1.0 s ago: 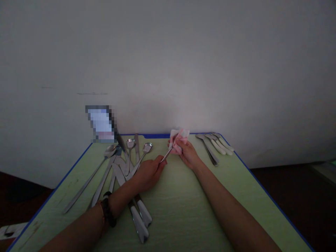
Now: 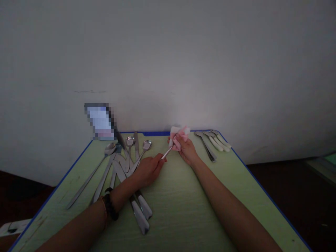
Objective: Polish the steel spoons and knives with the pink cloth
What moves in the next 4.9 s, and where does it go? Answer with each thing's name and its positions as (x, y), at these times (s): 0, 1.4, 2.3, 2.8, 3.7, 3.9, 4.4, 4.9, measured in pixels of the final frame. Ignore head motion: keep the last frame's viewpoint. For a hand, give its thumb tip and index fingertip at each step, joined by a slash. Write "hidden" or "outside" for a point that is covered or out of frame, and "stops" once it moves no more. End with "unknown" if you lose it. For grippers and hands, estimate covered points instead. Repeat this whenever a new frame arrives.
left hand: (164, 159)/(165, 160) (163, 159)/(166, 148) (164, 162)/(168, 147) (165, 163)/(168, 147) (164, 163)/(168, 148) (164, 163)/(168, 149) (164, 158)/(164, 158) (163, 158)/(164, 160)
right hand: (177, 134)/(172, 136) (173, 139)/(172, 137) (175, 136)/(172, 135) (177, 134)/(173, 134) (177, 143)/(174, 135) (175, 138)/(173, 134) (178, 131)/(175, 132) (179, 133)/(175, 133)

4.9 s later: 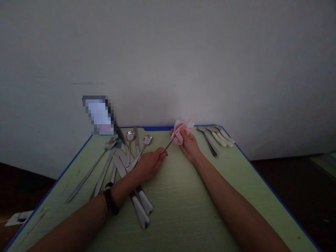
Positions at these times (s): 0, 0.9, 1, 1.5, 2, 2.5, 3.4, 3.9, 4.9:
pink cloth: (182, 131) (182, 132) (183, 133) (182, 136) (181, 132) (182, 131) (180, 133) (181, 134) (188, 128)
left hand: (164, 153)/(166, 155) (165, 155)/(167, 161) (165, 154)/(166, 162) (164, 150)/(168, 160) (163, 148)/(167, 157) (160, 144)/(160, 141) (160, 142)/(162, 152) (159, 141)/(162, 144) (168, 151)/(172, 148)
right hand: (181, 128)/(176, 128) (178, 131)/(177, 127) (178, 135)/(176, 130) (177, 136)/(174, 135) (180, 127)/(177, 130) (180, 130)/(180, 129) (177, 132)/(175, 131) (179, 139)/(175, 131) (185, 126)/(185, 124)

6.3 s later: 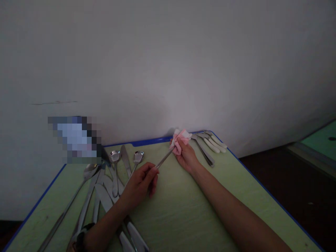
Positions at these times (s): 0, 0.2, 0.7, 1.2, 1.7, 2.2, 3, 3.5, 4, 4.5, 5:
left hand: (158, 167)/(157, 175) (160, 169)/(159, 177) (161, 172)/(163, 179) (162, 171)/(164, 177) (166, 178)/(167, 168) (167, 182)/(169, 169) (162, 176)/(166, 165) (161, 175)/(164, 165) (162, 179)/(165, 167) stops
right hand: (177, 136)/(176, 136) (176, 137)/(175, 135) (176, 137)/(175, 136) (174, 138)/(172, 137) (173, 138)/(171, 138) (173, 138)/(171, 137) (186, 133)/(177, 135) (177, 137)/(176, 137) (175, 138)/(175, 139) (184, 137)/(180, 136) (174, 138)/(174, 139)

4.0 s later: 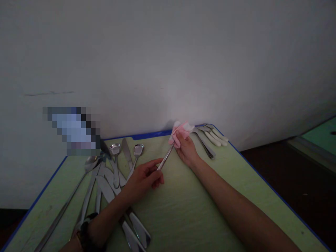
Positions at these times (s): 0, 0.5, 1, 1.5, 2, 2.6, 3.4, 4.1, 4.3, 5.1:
steel spoon: (170, 150) (170, 151) (168, 151) (169, 151) (168, 151) (167, 152) (168, 154) (166, 158) (165, 153) (166, 152)
pink cloth: (181, 132) (181, 133) (179, 133) (178, 133) (177, 133) (176, 134) (176, 138) (178, 136) stops
left hand: (162, 171)/(166, 160) (162, 169)/(167, 160) (163, 170)/(166, 160) (163, 166)/(168, 161) (164, 169)/(168, 162) (164, 168)/(166, 161) (166, 173)/(170, 167) (160, 162)/(162, 176) (157, 160)/(152, 176) (160, 161)/(155, 174)
right hand: (176, 131)/(175, 132) (185, 130)/(181, 129) (175, 131)/(175, 133) (179, 131)/(178, 129) (175, 131)/(173, 131) (176, 132)/(174, 130) (171, 134)/(169, 138) (175, 130)/(172, 134) (176, 130)/(171, 134) (184, 127)/(174, 130)

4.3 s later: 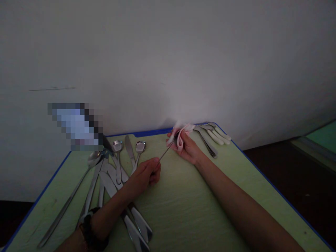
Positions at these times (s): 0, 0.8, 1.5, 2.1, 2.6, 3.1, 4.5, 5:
left hand: (160, 157)/(154, 173) (162, 158)/(157, 171) (164, 159)/(159, 172) (164, 161)/(159, 172) (166, 161)/(160, 173) (166, 165)/(163, 173) (165, 162)/(168, 169) (163, 161)/(168, 168)
right hand: (179, 128)/(174, 131) (186, 124)/(177, 127) (178, 130)/(175, 132) (175, 132)/(174, 133) (173, 134)/(173, 134) (172, 133)/(172, 134) (173, 131)/(170, 135) (182, 126)/(172, 132)

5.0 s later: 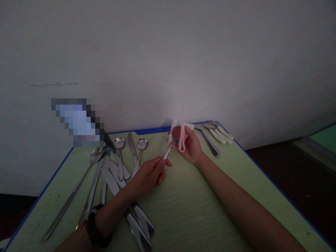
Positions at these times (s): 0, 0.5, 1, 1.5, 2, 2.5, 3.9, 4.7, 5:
left hand: (166, 159)/(170, 166) (166, 159)/(171, 166) (167, 160)/(171, 167) (165, 158)/(171, 165) (158, 152)/(155, 167) (157, 151)/(155, 169) (166, 159)/(161, 171) (164, 157)/(170, 158) (164, 156)/(169, 157)
right hand: (185, 124)/(175, 130) (186, 130)/(178, 131) (176, 134)/(173, 130) (176, 130)/(174, 131) (180, 127)/(175, 128) (190, 121)/(177, 124) (183, 124)/(175, 130) (181, 126)/(176, 127) (188, 125)/(176, 126)

